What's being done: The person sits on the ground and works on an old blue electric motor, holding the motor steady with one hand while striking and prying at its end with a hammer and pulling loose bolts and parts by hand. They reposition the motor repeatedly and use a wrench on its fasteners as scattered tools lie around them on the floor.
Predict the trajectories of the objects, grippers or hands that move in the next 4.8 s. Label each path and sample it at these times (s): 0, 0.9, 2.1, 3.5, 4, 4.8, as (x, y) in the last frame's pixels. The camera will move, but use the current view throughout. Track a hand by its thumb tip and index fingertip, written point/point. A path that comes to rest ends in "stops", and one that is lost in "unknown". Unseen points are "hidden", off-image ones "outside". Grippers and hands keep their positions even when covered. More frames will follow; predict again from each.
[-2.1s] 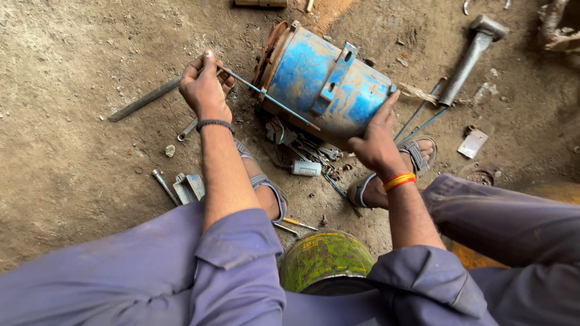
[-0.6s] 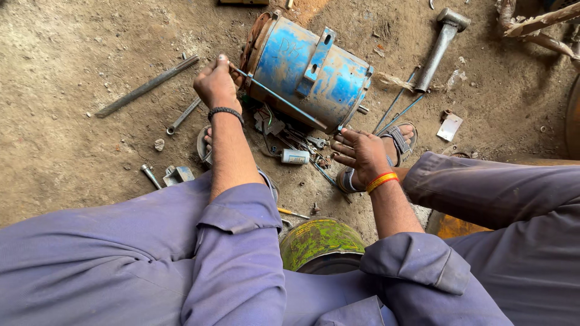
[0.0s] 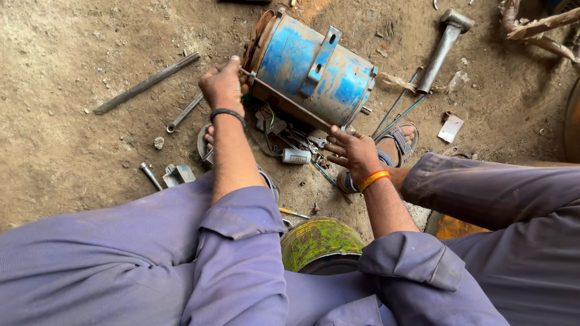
left hand: (232, 56)/(233, 65) (242, 62)/(241, 69) (244, 62)/(241, 71) (239, 61)/(237, 66) (241, 62)/(239, 67) (255, 127)/(257, 137)
right hand: (334, 130)/(337, 133) (326, 130)/(325, 121) (351, 137)/(349, 137) (346, 136)/(344, 136) (348, 133)/(343, 133) (407, 81)/(407, 91)

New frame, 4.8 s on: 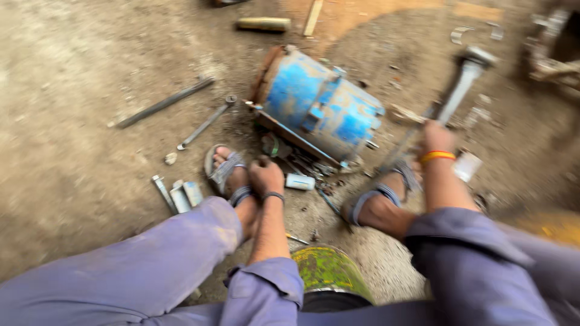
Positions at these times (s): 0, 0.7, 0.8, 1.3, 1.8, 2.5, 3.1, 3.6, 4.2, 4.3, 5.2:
steel hammer: (460, 86) (464, 73) (470, 65) (460, 108) (304, 121) (164, 99) (178, 122) (185, 124) (175, 115) (170, 104) (154, 94)
left hand: (262, 150)/(264, 159) (263, 128)/(271, 130) (264, 109)/(272, 113) (289, 84)/(288, 83) (211, 78)/(243, 92) (194, 78)/(183, 93) (195, 101)/(199, 109) (208, 104)/(206, 116) (194, 95)/(192, 101) (190, 79)/(187, 90) (168, 67)/(168, 76)
right hand: (421, 114)/(421, 124) (435, 77)/(436, 86) (470, 64)/(455, 77) (440, 193)/(411, 171) (305, 170)/(315, 167) (363, 140)/(359, 151) (366, 141)/(360, 135) stops

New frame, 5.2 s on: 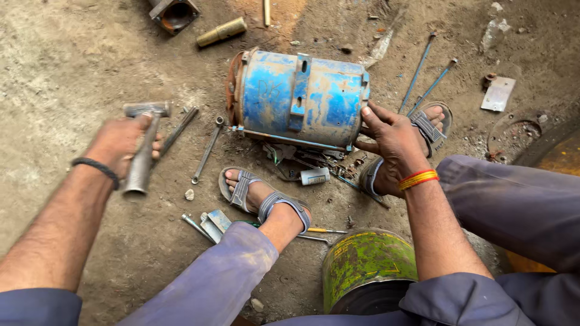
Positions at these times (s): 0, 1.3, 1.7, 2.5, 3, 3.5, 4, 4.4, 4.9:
steel hammer: (144, 148) (333, 192) (391, 155) (473, 68) (473, 68) (473, 68) (473, 68) (468, 62) (461, 60)
left hand: (150, 115)/(156, 122) (351, 192)/(347, 188) (388, 176)/(385, 164) (323, 201)/(317, 200) (331, 200)/(321, 195) (304, 145)/(309, 149) (306, 136)/(305, 139) (317, 137)/(315, 143) (316, 138)/(313, 144)
right hand: (366, 110)/(363, 104) (372, 117)/(382, 117) (385, 128)/(383, 132) (359, 145)/(360, 151) (362, 120)/(356, 117) (353, 124)/(347, 120) (395, 123)/(394, 130) (447, 88)/(478, 81) (430, 71)/(429, 77)

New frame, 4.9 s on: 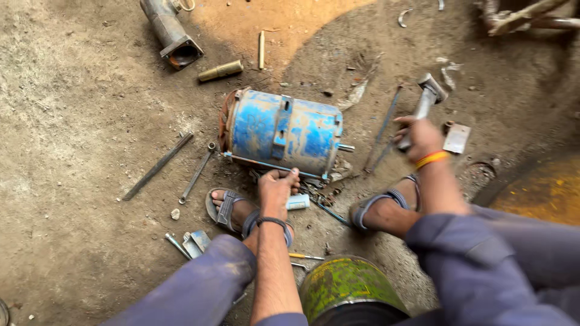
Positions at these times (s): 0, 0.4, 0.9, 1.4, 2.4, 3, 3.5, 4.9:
long blue through-bolt: (274, 167) (272, 167) (271, 167) (270, 166) (255, 162) (260, 164) stops
steel hammer: (421, 110) (362, 210) (325, 231) (341, 229) (360, 204) (371, 208) stops
left hand: (297, 168)/(295, 174) (292, 160)/(292, 168) (292, 160)/(291, 167) (291, 159)/(291, 166) (281, 162)/(284, 173) (309, 176)/(311, 181) (310, 169)/(301, 178) (309, 179)/(299, 186)
right hand: (398, 117)/(398, 122) (372, 160)/(365, 171) (342, 186)/(327, 195) (358, 188)/(342, 194) (333, 194)/(358, 176) (313, 185)/(326, 172) (316, 178)/(315, 172) (313, 172)/(311, 167)

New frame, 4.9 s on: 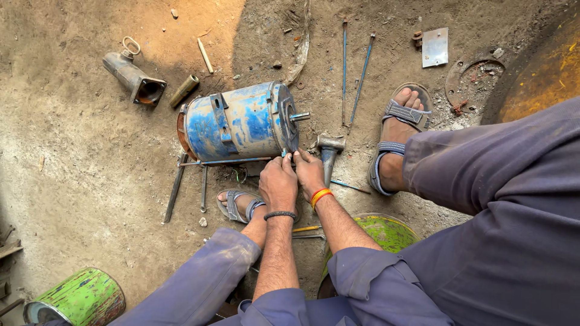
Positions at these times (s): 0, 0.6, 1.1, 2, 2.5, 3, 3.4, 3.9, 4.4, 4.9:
left hand: (287, 154)/(284, 164) (284, 154)/(283, 163) (274, 126)/(261, 117) (275, 137)/(269, 118) (289, 167)/(285, 161) (269, 124)/(262, 108) (268, 95)/(264, 85) (255, 94)/(252, 80) (239, 148)/(234, 144) (250, 156)/(253, 157)
right hand: (292, 146)/(294, 141) (292, 148)/(293, 144) (292, 146)/(289, 158) (296, 152)/(304, 164) (294, 145)/(292, 147) (286, 153)/(290, 152) (280, 151)/(283, 159) (277, 154)/(287, 159) (272, 166)/(292, 156) (289, 166)/(294, 153)

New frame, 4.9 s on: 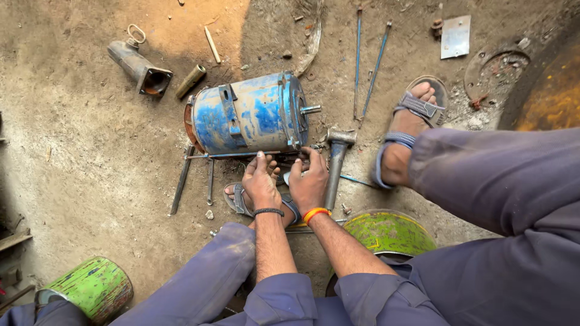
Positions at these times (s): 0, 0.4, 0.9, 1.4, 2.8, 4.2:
long blue through-bolt: (237, 155) (238, 154) (245, 148) (245, 146) (249, 149) (245, 152)
left hand: (259, 149)/(261, 151) (267, 144)/(269, 146) (281, 133)/(285, 136) (286, 129)/(293, 134) (275, 139)/(279, 143) (267, 145)/(270, 149)
right hand: (298, 160)/(303, 147) (301, 156)/(304, 144) (318, 151)/(318, 132) (320, 152)/(328, 125) (292, 145)/(300, 144) (286, 147)/(302, 148)

